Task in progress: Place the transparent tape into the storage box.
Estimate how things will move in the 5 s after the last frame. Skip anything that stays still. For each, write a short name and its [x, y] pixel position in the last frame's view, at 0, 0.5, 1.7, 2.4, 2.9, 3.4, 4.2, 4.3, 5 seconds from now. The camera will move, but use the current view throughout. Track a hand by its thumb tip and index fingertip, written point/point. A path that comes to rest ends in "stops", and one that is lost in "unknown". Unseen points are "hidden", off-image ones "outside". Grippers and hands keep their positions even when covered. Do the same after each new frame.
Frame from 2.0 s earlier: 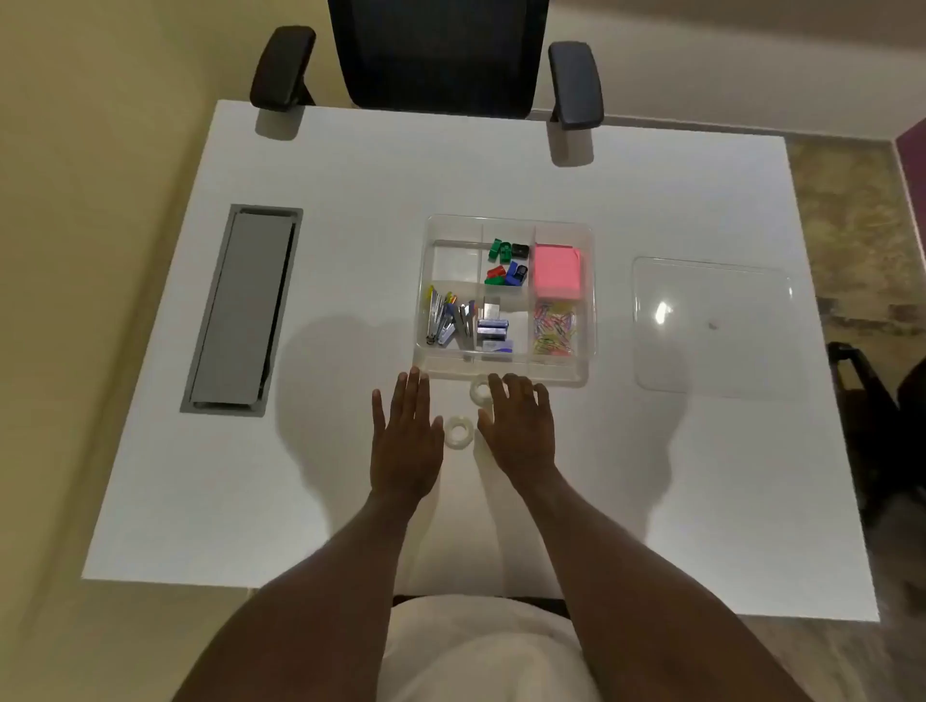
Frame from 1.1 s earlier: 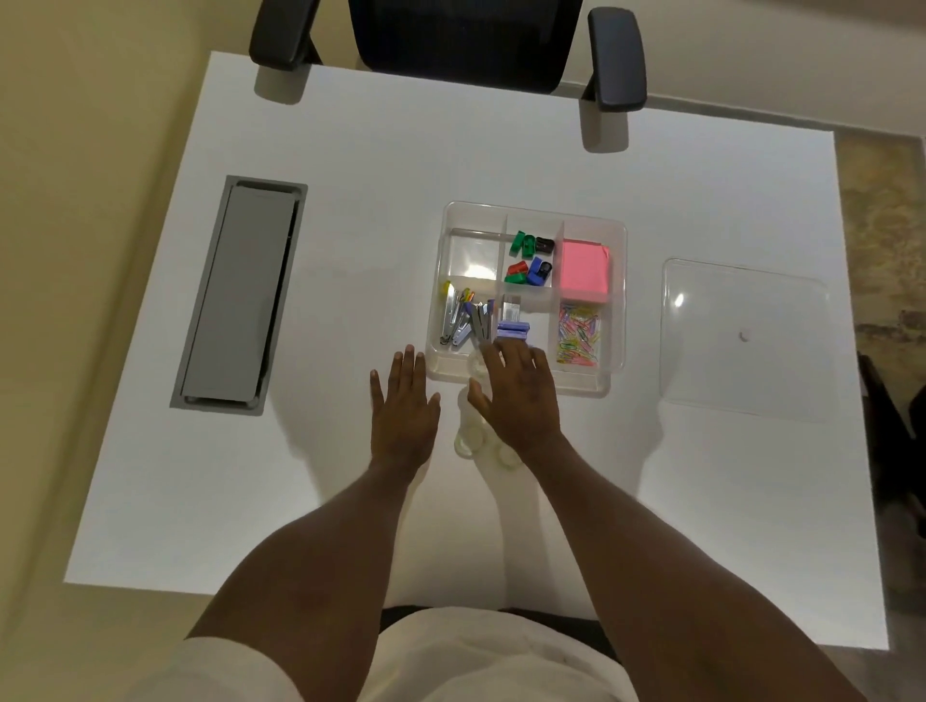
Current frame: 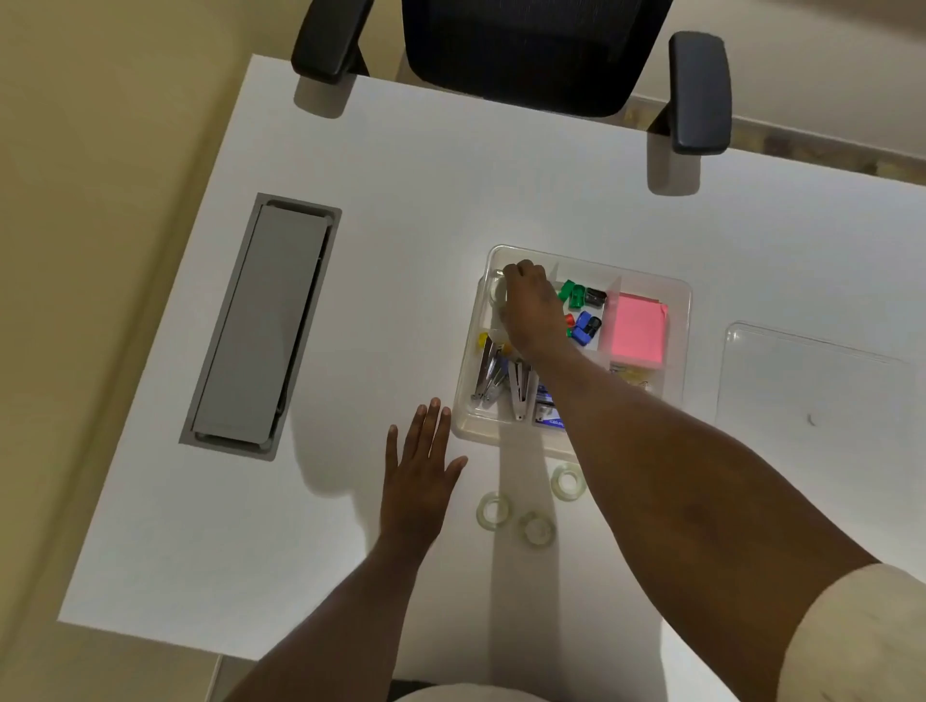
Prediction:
transparent tape roll: [569, 482] hidden [568, 482] [532, 308] [522, 298] stops
transparent tape roll: [537, 530] [537, 530] [537, 530] [537, 530] [537, 530] [537, 530] [537, 530] [535, 530] [553, 408]
left hand: [459, 455]/[439, 411] [462, 458]/[443, 413] [462, 459]/[444, 411] [459, 458]/[440, 411] [458, 456]/[441, 412] [461, 460]/[443, 413] [463, 465]/[445, 417] [464, 466]/[444, 416] [475, 485]/[455, 431]
right hand: [519, 302]/[512, 286] [500, 379]/[507, 365] [552, 490]/[578, 469] [528, 331]/[543, 297] [547, 305]/[536, 291] [547, 331]/[539, 310] [527, 545]/[547, 506] [525, 555]/[544, 514] [536, 428]/[561, 392]

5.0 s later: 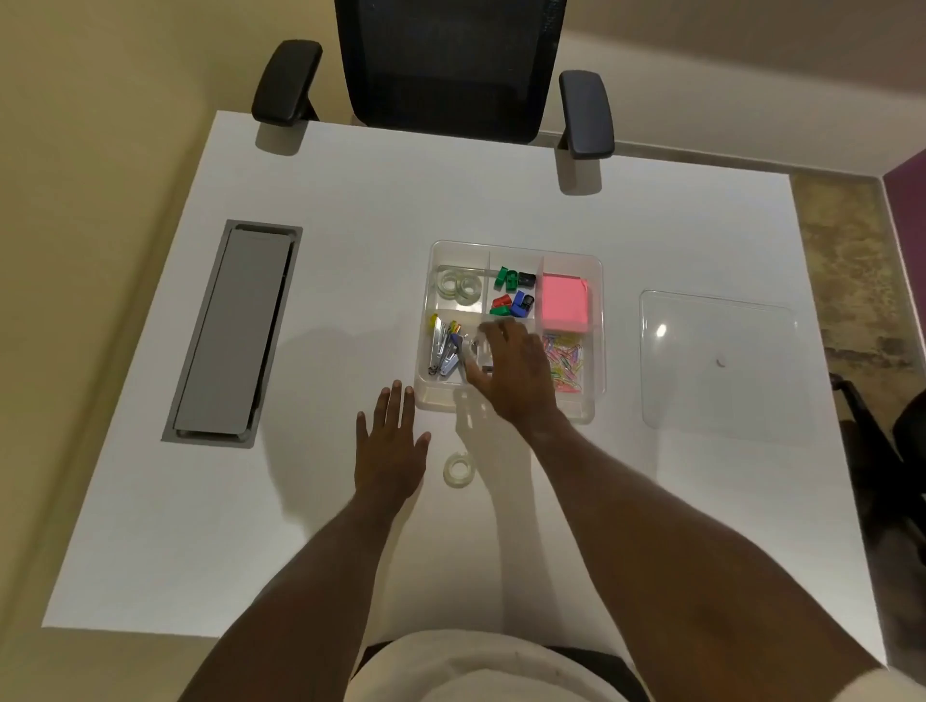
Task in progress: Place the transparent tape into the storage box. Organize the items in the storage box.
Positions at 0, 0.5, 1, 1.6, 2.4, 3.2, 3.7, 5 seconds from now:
transparent tape roll: [449, 282] [449, 282] [449, 282] [449, 282] [449, 282] [449, 282] [449, 282] [436, 267]
transparent tape roll: [467, 288] [467, 288] [467, 288] [467, 288] [467, 288] [467, 288] [467, 288] [455, 264]
transparent tape roll: [483, 347] [438, 278] [434, 276] [433, 293] [433, 293] [433, 293] [433, 293] hidden
transparent tape roll: [459, 469] [459, 469] [459, 469] [459, 469] [453, 416] [452, 279] stops
left hand: [428, 428]/[405, 384] [414, 409]/[391, 372] [416, 413]/[392, 375] [419, 413]/[393, 374] [419, 403]/[395, 370] [429, 416]/[396, 370] [425, 413]/[395, 371] [436, 271]/[432, 263]
right hand: [468, 361]/[485, 328] [447, 284]/[438, 256] [445, 278]/[434, 263] [447, 379]/[444, 367] [443, 432]/[443, 392] [446, 283]/[458, 258] [476, 290]/[465, 273] [458, 278]/[461, 271]

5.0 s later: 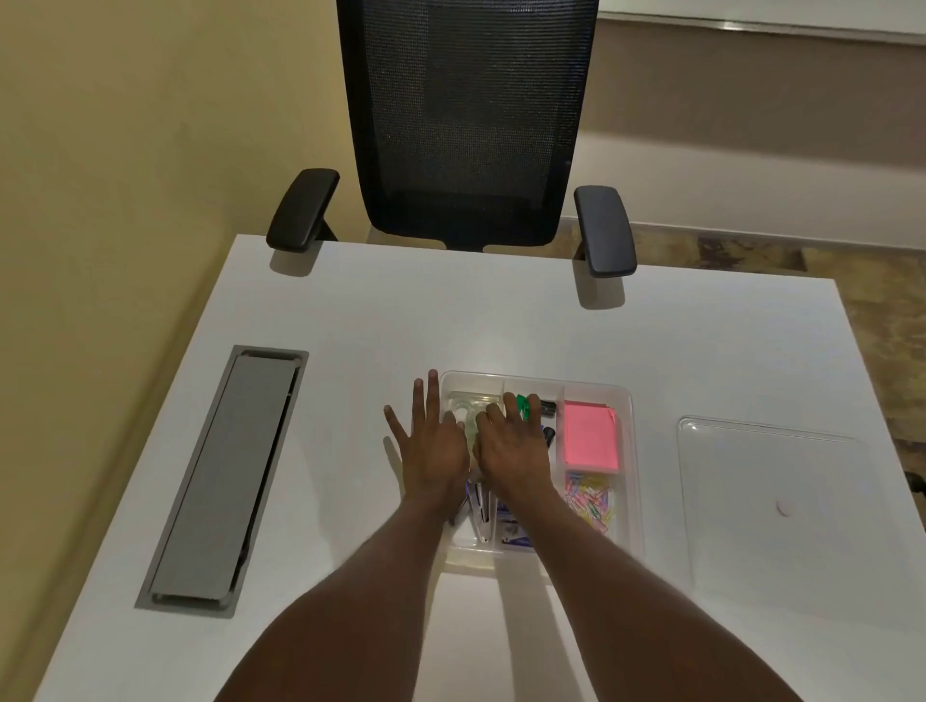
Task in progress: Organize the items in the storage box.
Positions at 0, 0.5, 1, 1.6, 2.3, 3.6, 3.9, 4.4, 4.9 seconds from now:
transparent tape roll: [460, 408] [468, 408] [480, 409] stops
left hand: [459, 424]/[456, 410] [468, 425]/[460, 413] [475, 422]/[466, 409] [472, 448]/[459, 437] [465, 441]/[456, 433] [473, 439]/[467, 431] [482, 432]/[462, 427] [466, 427]/[462, 427] [462, 475]/[449, 438]
right hand: [484, 435]/[488, 423] [478, 431]/[486, 414] [481, 446]/[487, 415] [481, 463]/[491, 460] [472, 467]/[480, 448] [485, 469]/[495, 428] [487, 472]/[494, 429] [492, 473]/[496, 427] [488, 526]/[503, 481]

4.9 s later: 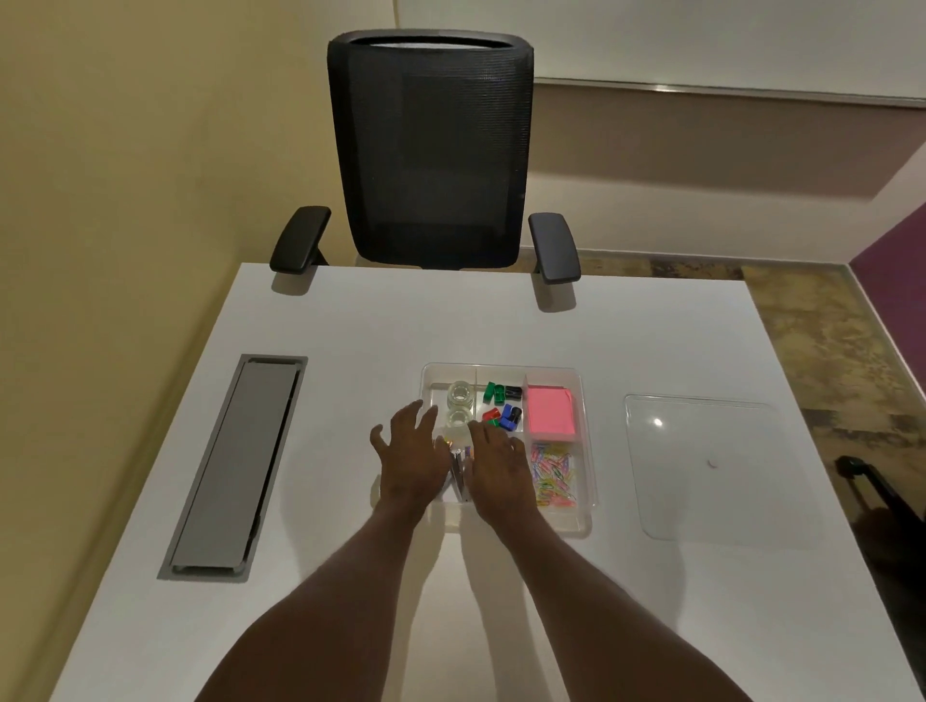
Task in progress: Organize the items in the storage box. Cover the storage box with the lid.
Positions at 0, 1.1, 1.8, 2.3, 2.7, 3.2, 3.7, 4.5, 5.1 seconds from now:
clear plastic lid: [712, 463] [712, 463] [712, 463] [709, 469] [718, 443] [661, 403] [560, 390] [499, 415] [504, 434]
left hand: [442, 437]/[431, 410] [619, 501]/[602, 465] [662, 471]/[636, 441] [671, 474]/[640, 442] [667, 443]/[643, 416] [572, 397]/[548, 382] [455, 377]/[448, 372] [387, 417]/[387, 411] [413, 437]/[407, 435]
right hand: [465, 478]/[476, 442] [708, 506]/[708, 475] [779, 469]/[788, 442] [775, 468]/[792, 455] [795, 452]/[812, 436] [769, 411]/[786, 388] [682, 394]/[679, 396] [628, 405]/[629, 412] [603, 443]/[610, 441]

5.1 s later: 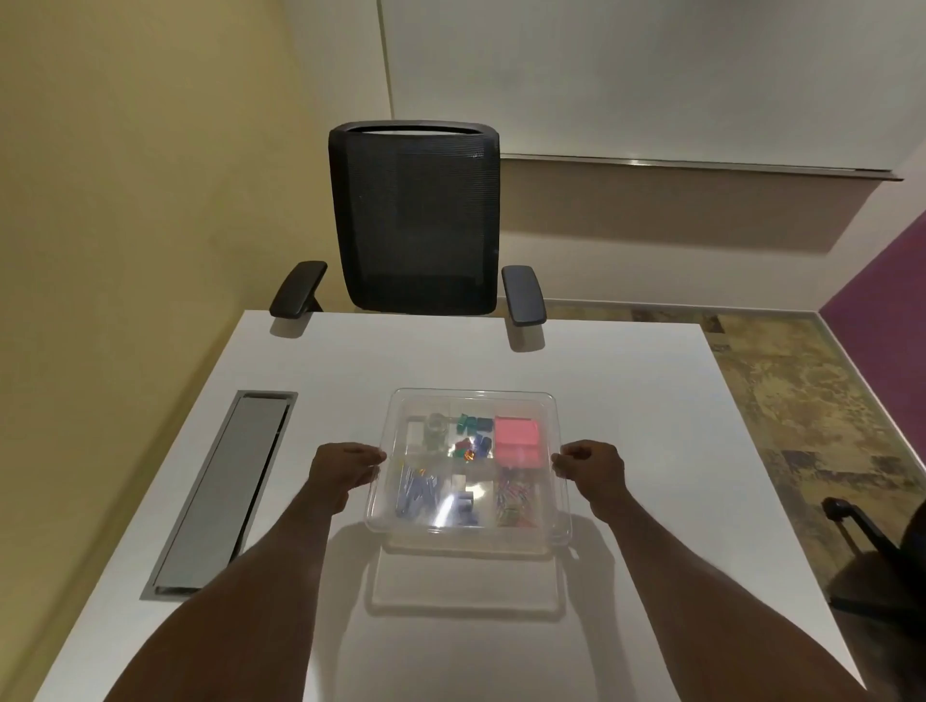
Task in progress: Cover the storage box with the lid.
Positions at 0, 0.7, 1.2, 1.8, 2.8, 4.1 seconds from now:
left hand: [384, 458]/[379, 458] [394, 462]/[390, 463] [414, 435]/[402, 425] [509, 419]/[502, 390] [436, 417]/[412, 391] [429, 477]/[406, 449]
right hand: [557, 464]/[561, 462] [552, 459]/[551, 460] [544, 442]/[558, 439] [517, 421]/[535, 392] [516, 438]/[530, 400] [521, 451]/[536, 423]

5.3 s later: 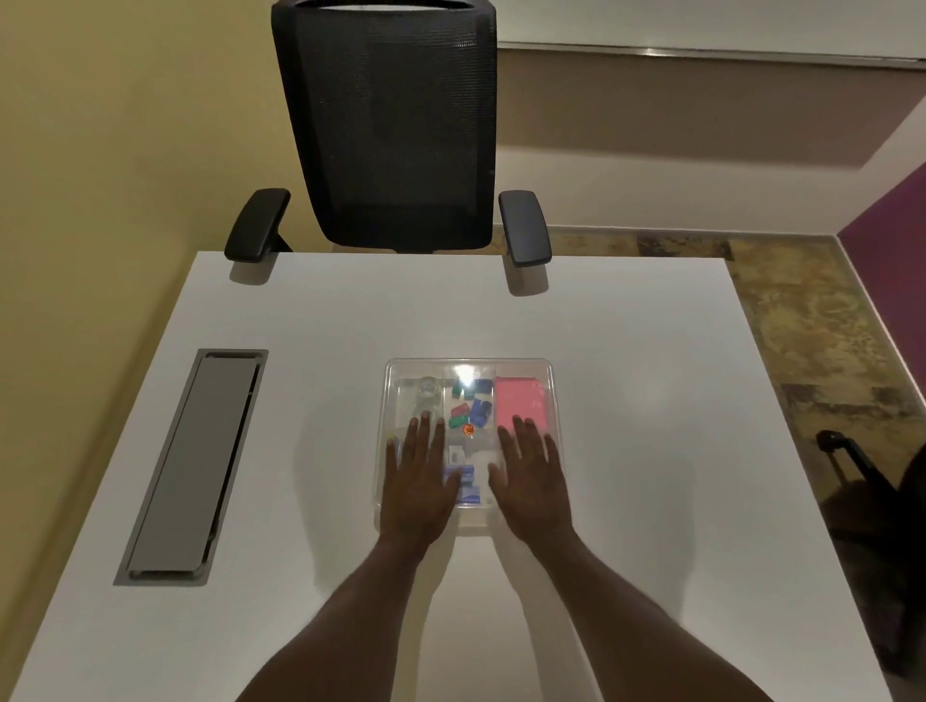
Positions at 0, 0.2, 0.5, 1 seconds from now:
clear plastic lid: [469, 430] [469, 432] [469, 432] [471, 411]
left hand: [463, 468]/[441, 423] [479, 498]/[460, 453] [463, 514]/[456, 467] [457, 479]/[457, 436]
right hand: [490, 469]/[504, 439] [469, 492]/[482, 460] [466, 544]/[477, 492] [477, 492]/[477, 446]

